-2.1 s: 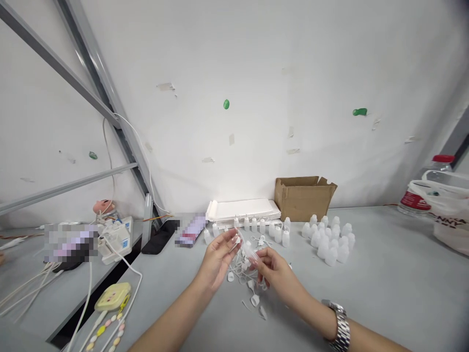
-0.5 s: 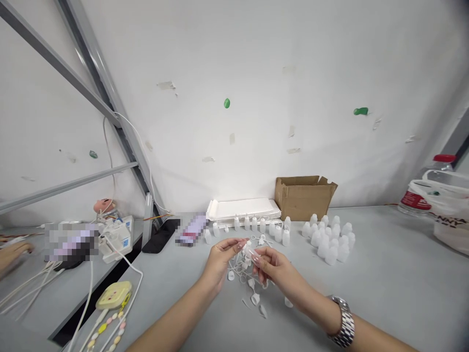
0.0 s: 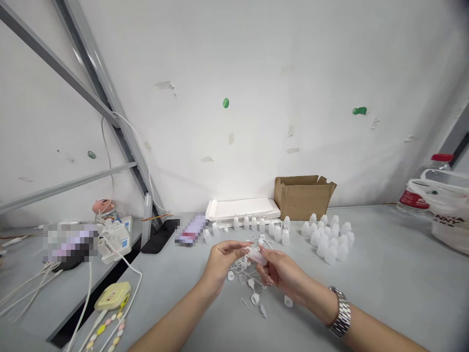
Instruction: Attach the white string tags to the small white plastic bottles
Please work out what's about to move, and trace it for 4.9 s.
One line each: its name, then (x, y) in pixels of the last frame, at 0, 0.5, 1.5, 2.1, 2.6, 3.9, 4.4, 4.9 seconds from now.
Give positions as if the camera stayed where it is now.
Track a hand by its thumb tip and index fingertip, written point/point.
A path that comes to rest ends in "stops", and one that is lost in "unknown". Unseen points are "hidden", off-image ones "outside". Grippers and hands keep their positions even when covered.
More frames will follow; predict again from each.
right hand: (259, 245)/(259, 261) (257, 248)/(257, 261) (253, 253)/(256, 259) (258, 245)/(253, 262) (258, 244)/(255, 256) (256, 245)/(257, 264) (252, 254)/(253, 252) (253, 249)/(254, 259)

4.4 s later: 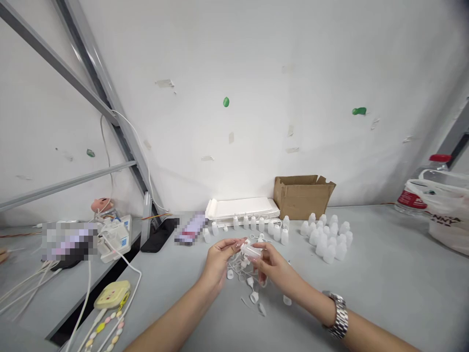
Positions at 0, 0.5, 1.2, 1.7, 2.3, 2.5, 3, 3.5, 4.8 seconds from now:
white cap with string tag: (243, 247) (244, 245) (245, 245) (248, 241) (248, 238) (247, 238) (246, 249) stops
left hand: (243, 243)/(241, 242) (243, 243)/(241, 241) (245, 243)/(246, 241) (250, 248)/(251, 255) (235, 231)/(247, 246) (243, 240)/(246, 235) (245, 244)/(250, 245) (245, 244)/(250, 245) (233, 234)/(239, 234)
right hand: (252, 253)/(252, 251) (253, 248)/(253, 258) (253, 249)/(255, 260) (259, 243)/(261, 258) (259, 244)/(258, 259) (258, 245)/(254, 261) (256, 249)/(256, 271) (248, 260)/(255, 262) (256, 251)/(251, 270)

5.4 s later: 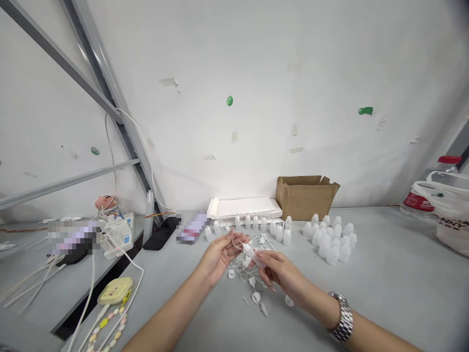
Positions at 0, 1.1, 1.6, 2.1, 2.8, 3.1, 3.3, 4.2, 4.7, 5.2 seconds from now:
small white plastic bottle: (255, 257) (255, 257) (255, 257) (254, 258) (254, 254) (255, 254) (253, 255) (218, 234) (226, 239) (221, 240)
white cap with string tag: (246, 248) (247, 250) (247, 250) (248, 252) (247, 247) (248, 246) (246, 247) (226, 228) (235, 236) (232, 239)
left hand: (234, 232)/(240, 235) (240, 235)/(248, 242) (242, 237)/(250, 244) (245, 242)/(254, 246) (240, 234)/(245, 239) (246, 240)/(253, 243) (250, 243)/(252, 242) (224, 237)/(222, 228) (229, 240)/(228, 230) (225, 242)/(232, 234)
right hand: (255, 249)/(252, 268) (256, 251)/(252, 269) (256, 251)/(254, 270) (255, 252)/(256, 271) (256, 250)/(255, 268) (256, 250)/(255, 267) (255, 251)/(251, 265) (257, 247)/(253, 252) (306, 218)/(307, 217) (306, 224)/(306, 225)

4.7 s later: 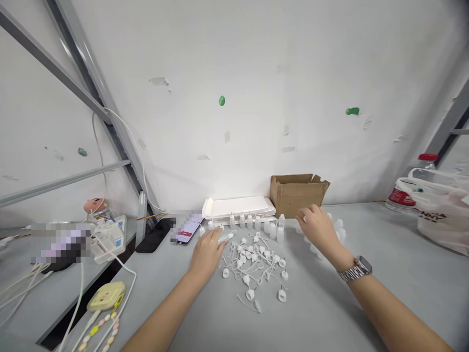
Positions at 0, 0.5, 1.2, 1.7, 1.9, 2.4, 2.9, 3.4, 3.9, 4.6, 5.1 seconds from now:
white cap with string tag: (229, 236) (227, 238) (220, 231) (219, 229) (216, 229) (215, 228) (213, 227) stops
small white plastic bottle: (300, 224) (299, 225) (296, 218) (257, 259) (254, 272) (254, 271) (255, 294) (252, 287) (251, 255) (250, 250) (250, 251)
white cap with string tag: hidden hidden hidden hidden hidden hidden hidden (231, 247) (236, 242) (240, 244) (242, 241)
left hand: (223, 240)/(223, 230) (220, 242)/(227, 234) (218, 241)/(222, 229) (217, 240)/(220, 227) (215, 239)/(220, 229) (218, 236)/(216, 222) (221, 233)/(222, 222) (231, 247)/(233, 246) (238, 240)/(237, 242) (241, 243)/(240, 242) (240, 242)/(242, 237)
right hand: (299, 215)/(299, 215) (299, 221)/(299, 223) (293, 210)/(294, 212) (257, 247)/(260, 250) (251, 262)/(254, 263) (251, 261)/(255, 261) (253, 291)/(251, 286) (253, 299)/(248, 290) (248, 261)/(255, 264) stops

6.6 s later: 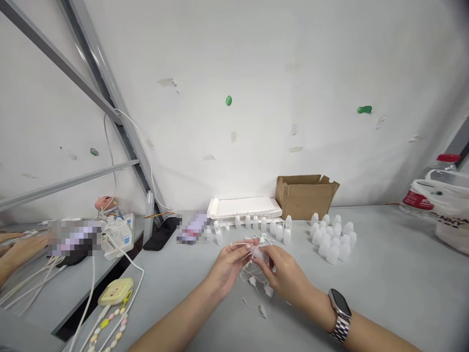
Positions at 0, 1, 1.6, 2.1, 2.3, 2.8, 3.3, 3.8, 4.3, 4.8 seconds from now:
left hand: (251, 247)/(253, 243) (247, 240)/(256, 243) (249, 244)/(259, 245) (243, 237)/(257, 243) (245, 239)/(253, 240) stops
right hand: (258, 258)/(258, 259) (254, 257)/(256, 257) (259, 264)/(255, 263) (252, 255)/(258, 265) (253, 256)/(258, 265) (258, 265)/(258, 270) (255, 250)/(255, 264) (253, 254)/(256, 264) (260, 244)/(254, 261) (252, 252)/(253, 264)

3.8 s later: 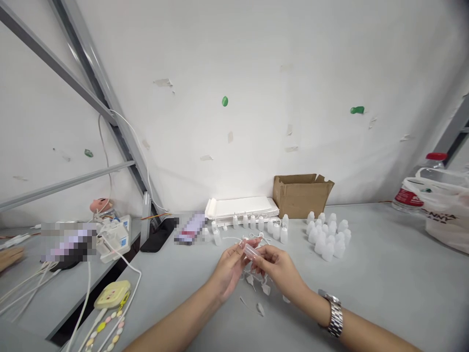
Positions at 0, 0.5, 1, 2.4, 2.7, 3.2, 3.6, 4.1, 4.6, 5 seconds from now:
right hand: (250, 254)/(253, 263) (257, 243)/(252, 260) (249, 251)/(250, 263) (249, 257)/(250, 267) (253, 251)/(256, 268) (251, 252)/(253, 267) (251, 255)/(257, 271) (246, 257)/(248, 262) (255, 249)/(253, 262) (250, 251)/(250, 257)

